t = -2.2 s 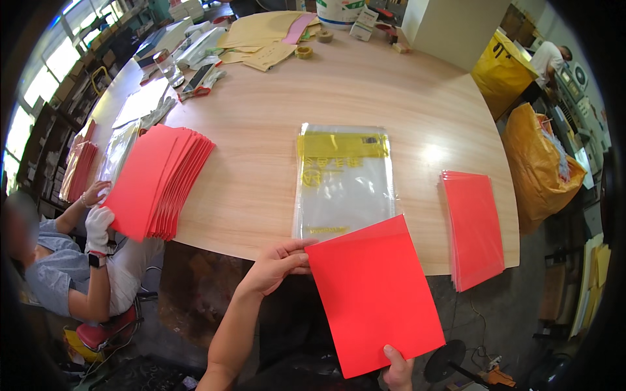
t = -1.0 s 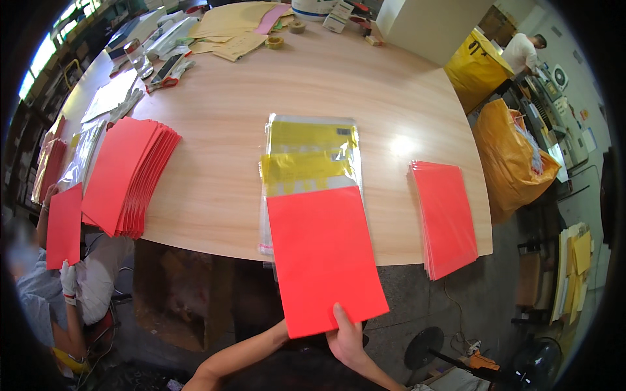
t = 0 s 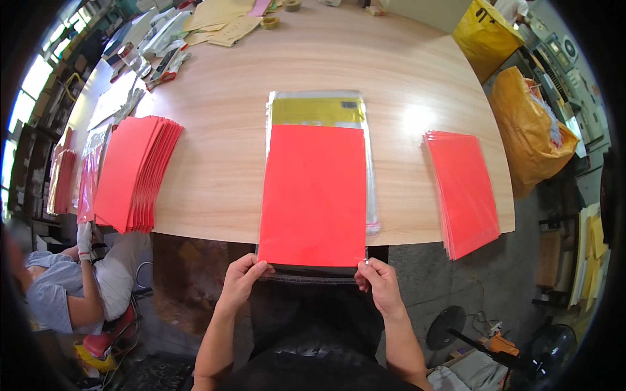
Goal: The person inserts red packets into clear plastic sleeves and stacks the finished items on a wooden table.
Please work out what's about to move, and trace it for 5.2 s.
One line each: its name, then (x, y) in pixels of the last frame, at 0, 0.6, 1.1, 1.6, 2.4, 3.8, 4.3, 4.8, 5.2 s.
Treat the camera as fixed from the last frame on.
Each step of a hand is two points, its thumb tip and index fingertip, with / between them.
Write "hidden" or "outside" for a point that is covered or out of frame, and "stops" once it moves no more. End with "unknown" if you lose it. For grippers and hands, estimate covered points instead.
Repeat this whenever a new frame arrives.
red paper packet: (315, 195) (315, 193) (315, 194) (318, 197) (321, 205) (484, 183) (468, 192) (458, 188) (461, 190)
clear plastic sleeve with yellow print: (315, 197) (315, 197) (314, 198) (318, 200) (321, 205) (484, 183) (468, 192) (458, 188) (461, 190)
thin adhesive backing strip: (311, 280) (293, 276) (316, 277) hidden hidden hidden hidden hidden hidden
left hand: (264, 263)/(269, 266) (357, 279)/(352, 271) (349, 297)/(345, 291) (213, 292)/(217, 296) (271, 261)/(267, 266) (439, 249)/(435, 254) (443, 211)/(436, 184) (447, 209)/(438, 203) (397, 265)/(404, 257)
right hand: (363, 263)/(360, 277) (382, 265)/(354, 277) (369, 247)/(353, 263) (394, 254)/(380, 263) (364, 270)/(377, 266) (496, 229)/(503, 208) (477, 219)/(488, 206) (471, 220)/(481, 210) (486, 226)/(490, 215)

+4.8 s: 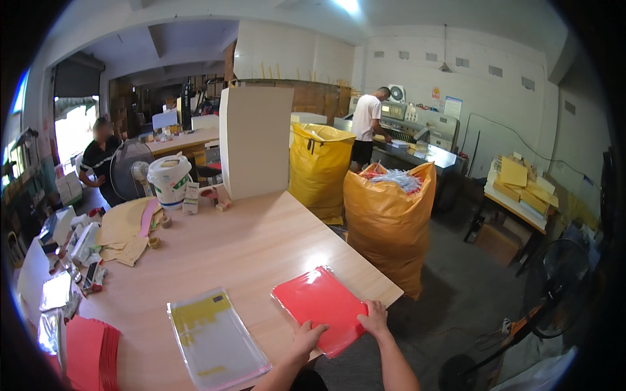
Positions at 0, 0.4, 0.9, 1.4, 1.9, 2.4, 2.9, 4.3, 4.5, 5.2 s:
red paper packet: (84, 352) (84, 352) (84, 352) (82, 354) (142, 374) (269, 383) outside outside stops
clear plastic sleeve with yellow print: (217, 340) (217, 340) (217, 340) (217, 340) (217, 340) (217, 340) (217, 340) (209, 334) stops
left hand: (325, 325)/(321, 325) (290, 381)/(297, 374) outside (98, 389)/outside (177, 389)/outside (177, 373)/(176, 371) (215, 375)/(210, 370) (202, 378)/(200, 375) (200, 376)/(194, 373) (199, 373)/(198, 372)
right hand: (359, 315)/(364, 302) (372, 310)/(372, 300) (338, 331)/(340, 319) outside outside outside outside outside outside outside

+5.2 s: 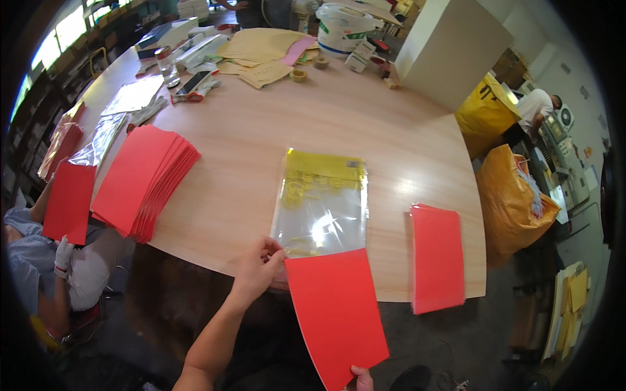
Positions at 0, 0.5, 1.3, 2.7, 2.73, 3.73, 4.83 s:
red paper packet: (337, 315) (343, 312) (341, 313) (325, 247) (324, 247) (318, 251) (316, 255)
clear plastic sleeve with yellow print: (321, 207) (321, 206) (335, 250) (318, 250) stops
thin adhesive backing strip: hidden hidden hidden (293, 318) (294, 318) (256, 321) hidden
left hand: (283, 253)/(281, 249) (282, 268)/(289, 257) (342, 347)/(347, 341) (240, 287)/(237, 286) (247, 290)/(244, 289) (221, 322)/(218, 322) (264, 300)/(257, 298)
right hand: (352, 367)/(345, 352) (352, 364)/(349, 355) (350, 362)/(349, 352) (353, 312)/(337, 318) (355, 312)/(337, 318) (351, 307)/(335, 320) (347, 321)/(353, 320)

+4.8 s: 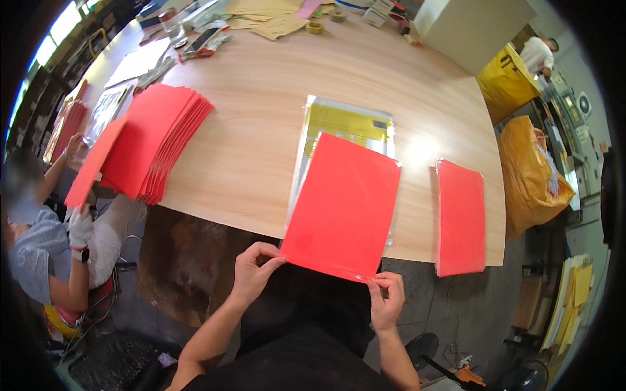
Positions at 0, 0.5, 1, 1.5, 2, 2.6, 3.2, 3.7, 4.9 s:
red paper packet: (344, 206) (347, 212) (380, 224) (464, 219) stops
clear plastic sleeve with yellow print: (344, 206) (347, 212) (380, 224) (464, 219) stops
red paper packet: hidden (142, 134) (142, 134) (142, 134) (142, 134) (142, 134) (143, 133) (235, 208) (350, 306)
left hand: (285, 258)/(278, 256) (320, 256)/(329, 259) (304, 280)/(307, 274) (431, 271)/(421, 270) (435, 263)/(435, 246) (163, 229)/(158, 225) (133, 193)/(129, 190) (295, 244)/(290, 239) (326, 216)/(328, 209)
right hand: (371, 281)/(377, 280) (373, 267)/(363, 272) (388, 284)/(386, 279) (476, 255)/(483, 248) (475, 253)/(480, 244) (483, 266)/(480, 259) (389, 266)/(381, 258) (255, 268)/(264, 242) (396, 341)/(393, 320)

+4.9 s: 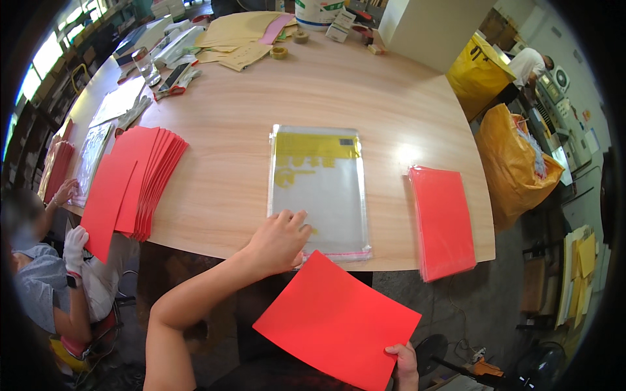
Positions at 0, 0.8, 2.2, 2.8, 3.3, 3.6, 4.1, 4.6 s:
red paper packet: (337, 321) (347, 296) (346, 289) (339, 304) (340, 303) (342, 274) (322, 234) (320, 224)
clear plastic sleeve with yellow print: (318, 192) (313, 189) (302, 194) (297, 210) (303, 213) (329, 226) (323, 236) (320, 227)
left hand: (300, 238)/(301, 232) (287, 233)/(282, 226) (305, 272)/(308, 255) (348, 292)/(351, 285) (346, 288)/(350, 283) (356, 297)/(360, 293) (316, 305)/(322, 304) (269, 285)/(272, 286)
right hand: (389, 349)/(385, 329) (371, 345)/(361, 333) (368, 344)/(375, 323) (361, 356)/(365, 338) (364, 354)/(365, 335) (361, 325)/(360, 311) (331, 299)/(317, 300) (367, 289)/(363, 290)

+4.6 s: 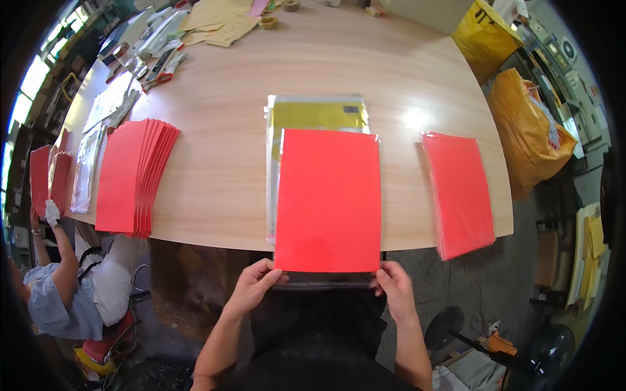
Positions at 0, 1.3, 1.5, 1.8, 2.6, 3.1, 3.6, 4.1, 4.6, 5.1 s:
red paper packet: (329, 200) (328, 202) (330, 202) (333, 202) (331, 213) (338, 220) (460, 202) (463, 196) (458, 198) (458, 198)
clear plastic sleeve with yellow print: (329, 203) (327, 206) (330, 205) (334, 206) (331, 213) (338, 220) (460, 202) (463, 196) (458, 198) (458, 198)
thin adhesive backing strip: (326, 285) (278, 291) hidden hidden hidden hidden hidden hidden hidden hidden
left hand: (277, 271)/(281, 271) (237, 303)/(235, 301) (179, 300)/(195, 296) (218, 276)/(218, 273) (313, 275)/(313, 274) (240, 264)/(270, 265) (416, 279)/(409, 273) (434, 265)/(417, 270) (176, 254)/(171, 251) (140, 228)/(129, 219)
right hand: (382, 269)/(378, 270) (377, 261)/(358, 279) (386, 259)/(360, 271) (389, 271)/(398, 260) (367, 274)/(369, 271) (374, 276)/(371, 266) (480, 248)/(489, 228) (485, 228)/(491, 215) (514, 249)/(518, 238) (460, 265)/(465, 246)

